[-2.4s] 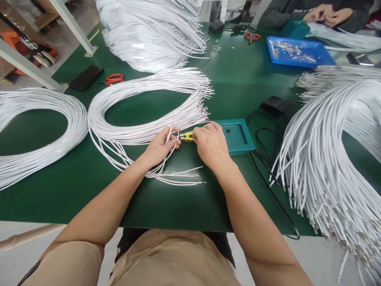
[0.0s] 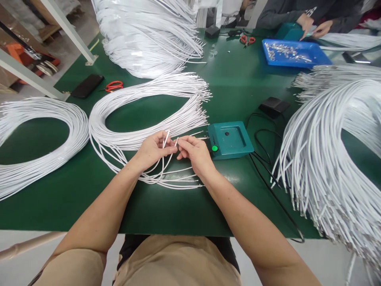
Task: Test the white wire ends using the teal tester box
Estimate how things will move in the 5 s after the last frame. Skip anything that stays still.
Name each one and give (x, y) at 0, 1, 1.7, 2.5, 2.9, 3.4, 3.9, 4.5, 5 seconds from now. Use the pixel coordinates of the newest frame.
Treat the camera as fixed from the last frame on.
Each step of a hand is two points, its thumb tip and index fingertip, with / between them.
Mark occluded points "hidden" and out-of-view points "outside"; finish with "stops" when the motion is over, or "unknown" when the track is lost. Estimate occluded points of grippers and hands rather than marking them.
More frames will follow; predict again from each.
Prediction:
left hand: (178, 151)/(168, 144) (178, 152)/(168, 145) (180, 149)/(167, 147) (178, 146)/(179, 135) (177, 146)/(178, 135) (180, 145)/(177, 135) (182, 147)/(179, 137) stops
right hand: (178, 141)/(178, 145) (177, 140)/(179, 143) (184, 134)/(178, 140) (179, 139)/(178, 144) (177, 140)/(176, 145) (195, 139)/(192, 141) stops

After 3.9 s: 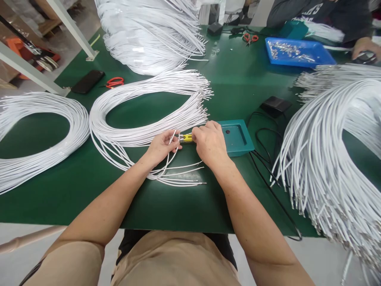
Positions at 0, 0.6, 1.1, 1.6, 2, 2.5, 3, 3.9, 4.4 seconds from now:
single white wire: hidden hidden hidden hidden (166, 137) (166, 138) (160, 154) (161, 153) (163, 149)
left hand: (183, 144)/(180, 134) (184, 144)/(180, 135) (183, 144)/(180, 135) (182, 144)/(179, 136) (175, 141)/(174, 129) (176, 144)/(175, 138) (175, 144)/(175, 138) (179, 147)/(172, 135) (182, 148)/(171, 140)
right hand: (199, 136)/(194, 139) (200, 137)/(194, 139) (199, 136)/(194, 139) (211, 128)/(213, 119) (171, 152)/(172, 154) (161, 161)/(165, 159) (171, 154)/(174, 163) (180, 136)/(184, 143) (183, 130)/(182, 141)

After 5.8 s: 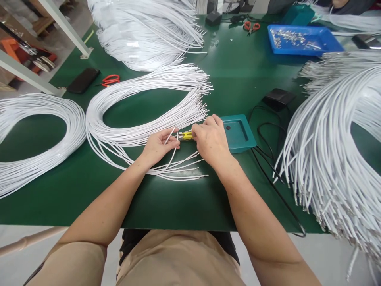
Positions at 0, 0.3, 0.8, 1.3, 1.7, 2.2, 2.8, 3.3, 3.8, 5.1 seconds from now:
single white wire: (171, 160) (171, 160) (169, 159) (179, 155) hidden hidden hidden hidden hidden hidden
single white wire: (163, 147) (163, 147) (160, 145) (155, 154) (159, 157) (160, 158) (165, 158) (162, 157) (159, 155) (163, 163)
left hand: (181, 143)/(178, 131) (181, 144)/(180, 132) (177, 142)/(175, 128) (171, 132)/(174, 132) (175, 140)/(174, 130) (180, 142)/(177, 139) (181, 145)/(183, 143) (179, 140)/(178, 139) (176, 139)/(175, 138) (178, 145)/(181, 131)
right hand: (199, 133)/(194, 135) (198, 132)/(195, 134) (199, 127)/(199, 121) (164, 168)/(164, 170) (177, 135)/(178, 139) (181, 131)/(181, 136) (184, 126)/(181, 135) (183, 127)/(178, 132) (181, 135)/(181, 138) (178, 133)/(180, 144)

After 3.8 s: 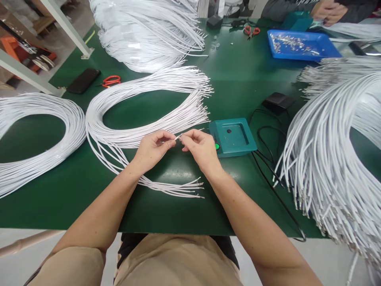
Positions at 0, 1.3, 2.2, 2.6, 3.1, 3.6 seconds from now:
single white wire: (160, 157) (164, 166) (164, 158) (164, 158) (165, 163) (168, 165)
left hand: (177, 142)/(176, 141) (178, 148)/(182, 134) (182, 145)/(181, 135) (180, 144)/(180, 131) (181, 144)/(178, 134) (181, 146)/(179, 135)
right hand: (182, 137)/(181, 141) (179, 136)/(181, 147) (183, 133)/(182, 135) (185, 133)/(182, 133) (199, 137)/(194, 137) (199, 136)/(193, 137)

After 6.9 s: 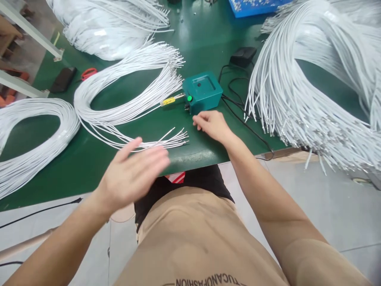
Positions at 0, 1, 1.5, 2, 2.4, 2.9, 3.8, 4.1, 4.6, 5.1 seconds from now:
single white wire: hidden (156, 141) (148, 131) (148, 120) (150, 118) (150, 118) (152, 118) (152, 119) (157, 123) (158, 125)
left hand: (151, 171)/(156, 163) (154, 140)/(159, 144) (158, 110)/(158, 99) (156, 92)/(156, 84) (157, 92)/(156, 83) (159, 94)/(158, 85) (159, 96)/(160, 87) (160, 98)/(161, 92) (164, 101)/(162, 97) (164, 106)/(163, 101)
right hand: (196, 116)/(196, 125) (187, 123)/(186, 127) (164, 100)/(165, 110) (155, 90)/(155, 92) (158, 88)/(160, 91) (156, 91)/(157, 93) (157, 88)/(159, 92) (164, 93)/(163, 99) (179, 96)/(176, 98) (180, 95)/(176, 97)

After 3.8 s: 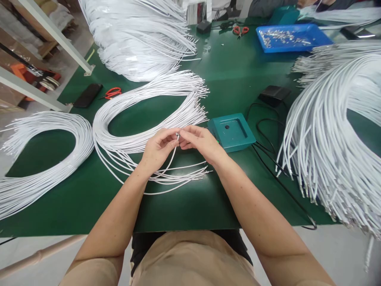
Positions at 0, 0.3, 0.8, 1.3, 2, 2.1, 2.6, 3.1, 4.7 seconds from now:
coiled bundle of white wires: (149, 112) (149, 112) (149, 112) (149, 112) (149, 112) (149, 112) (149, 112) (151, 111) (159, 118)
single white wire: (168, 166) (167, 164) (171, 164) (171, 164) (167, 167) (167, 166) (173, 177) hidden hidden
left hand: (180, 142)/(181, 130) (181, 142)/(182, 133) (183, 141)/(180, 134) (181, 144)/(180, 136) (174, 141)/(172, 134) (173, 140)/(171, 131) (182, 165)/(176, 144) (141, 150)/(133, 133) (149, 75)/(139, 86)
right hand: (179, 134)/(180, 136) (184, 136)/(182, 141) (199, 136)/(195, 137) (200, 135)/(195, 136) (204, 123)/(203, 121) (194, 126)/(192, 129) (181, 142)/(183, 153) (169, 156)/(173, 156) (165, 181)/(163, 176)

